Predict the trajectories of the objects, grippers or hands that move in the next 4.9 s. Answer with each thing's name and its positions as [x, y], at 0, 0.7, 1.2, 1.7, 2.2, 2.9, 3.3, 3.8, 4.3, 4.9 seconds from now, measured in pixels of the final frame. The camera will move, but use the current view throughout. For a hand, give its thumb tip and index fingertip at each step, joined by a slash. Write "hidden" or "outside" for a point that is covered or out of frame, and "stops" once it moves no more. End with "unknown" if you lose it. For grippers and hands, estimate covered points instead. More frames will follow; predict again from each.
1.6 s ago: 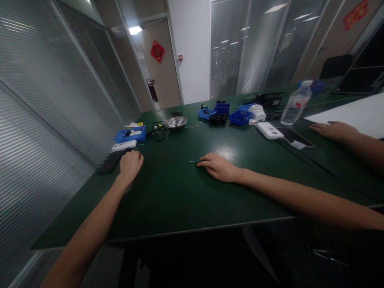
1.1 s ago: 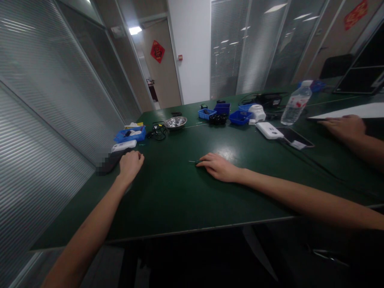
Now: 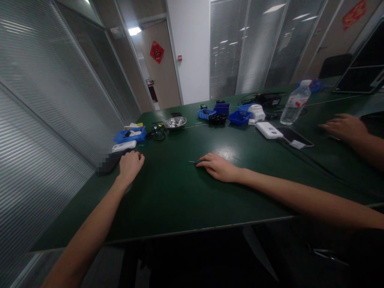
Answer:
small dark-handled screwdriver: [197, 162] [197, 162] [197, 162] [197, 162] [197, 162] [204, 160] [205, 165] stops
small black part with green circuit board: hidden hidden hidden hidden [146, 157] [190, 169] stops
left hand: [143, 155]/[140, 159] [143, 155]/[140, 159] [143, 156]/[140, 159] [143, 157]/[141, 158] [143, 158]/[145, 158] [182, 179]/[191, 170] [182, 180]/[192, 174] stops
right hand: [207, 168]/[196, 167] [207, 168]/[196, 167] [207, 169]/[196, 167] [207, 168]/[196, 167] [207, 168]/[197, 167] [206, 164]/[201, 159] [204, 169]/[202, 163] [204, 170]/[202, 164] stops

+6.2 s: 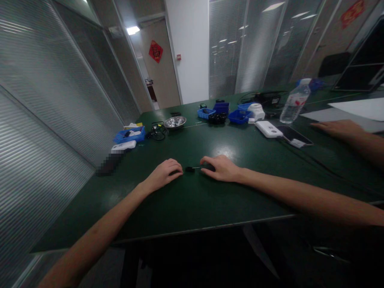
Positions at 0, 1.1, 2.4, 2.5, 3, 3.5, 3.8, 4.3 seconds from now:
small black part with green circuit board: [190, 170] [188, 170] [144, 157] [145, 157] [145, 157] [140, 156] stops
left hand: [181, 175]/[183, 174] [183, 174]/[190, 167] [140, 154]/[140, 152] [142, 154]/[142, 152] [145, 155]/[145, 154] [138, 157]/[137, 156] stops

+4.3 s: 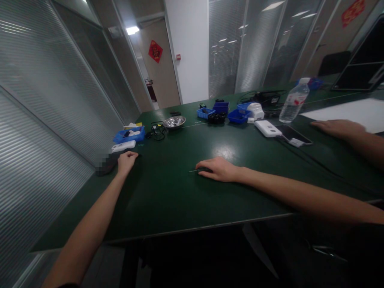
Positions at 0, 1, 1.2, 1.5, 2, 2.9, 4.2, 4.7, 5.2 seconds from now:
small dark-handled screwdriver: [200, 170] [199, 170] [199, 170] [199, 170] [199, 170] [202, 165] [206, 164] stops
small black part with green circuit board: [139, 155] hidden hidden hidden hidden [164, 158] [192, 168] stops
left hand: [137, 155]/[137, 155] [144, 157]/[139, 159] [144, 156]/[140, 159] [142, 156]/[139, 158] [142, 156]/[139, 157] [162, 161]/[166, 158] [181, 180]/[194, 171] [181, 180]/[192, 174] [182, 179]/[194, 171]
right hand: [201, 175]/[196, 170] [201, 175]/[197, 170] [201, 175]/[197, 170] [201, 175]/[197, 170] [201, 175]/[197, 170] [201, 170]/[199, 165] [204, 167]/[204, 164] [207, 165]/[206, 168] [206, 165]/[204, 166]

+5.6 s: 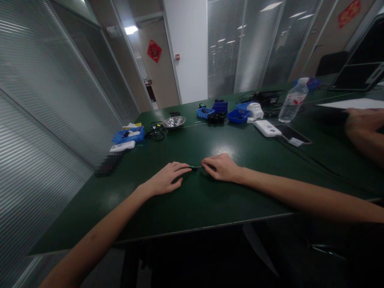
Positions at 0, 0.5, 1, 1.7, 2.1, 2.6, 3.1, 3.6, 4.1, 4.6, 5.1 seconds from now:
small dark-handled screwdriver: [205, 166] [201, 166] [205, 156] [200, 161] [201, 158] [197, 165] stops
small black part with green circuit board: [193, 168] [193, 167] [193, 168] [186, 166] [184, 168] [184, 167] [182, 167] [139, 158] [134, 158] stops
left hand: [182, 180]/[194, 171] [182, 180]/[194, 170] [182, 180]/[194, 171] [180, 172]/[185, 166] [181, 171]/[184, 168] [181, 172]/[183, 170] [179, 171]/[181, 167] [137, 160]/[138, 157] [132, 160]/[134, 157] stops
right hand: [205, 167]/[203, 167] [201, 168]/[198, 165] [204, 159]/[202, 156] [203, 164]/[196, 160] [202, 161]/[197, 157] [200, 169]/[193, 165] stops

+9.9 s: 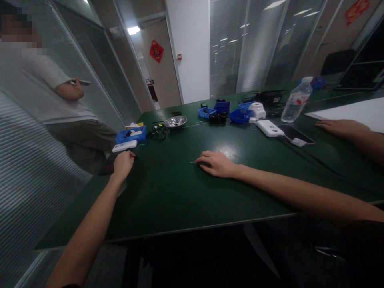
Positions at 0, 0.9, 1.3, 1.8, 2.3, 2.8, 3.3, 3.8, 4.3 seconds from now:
small dark-handled screwdriver: [200, 163] [201, 161] [204, 160] [208, 163] [208, 164] [206, 166] stops
small black part with green circuit board: [136, 157] [165, 158] [195, 169] stops
left hand: [133, 158]/[135, 157] [162, 161]/[164, 159] [186, 182]/[196, 168] [185, 182]/[195, 174] stops
right hand: [202, 167]/[196, 163] [202, 165]/[199, 160] [204, 163]/[201, 159] [206, 168]/[204, 165] [207, 168]/[205, 166] [207, 171]/[204, 167] [207, 171]/[202, 169] [206, 172]/[202, 169] [205, 172]/[199, 169]

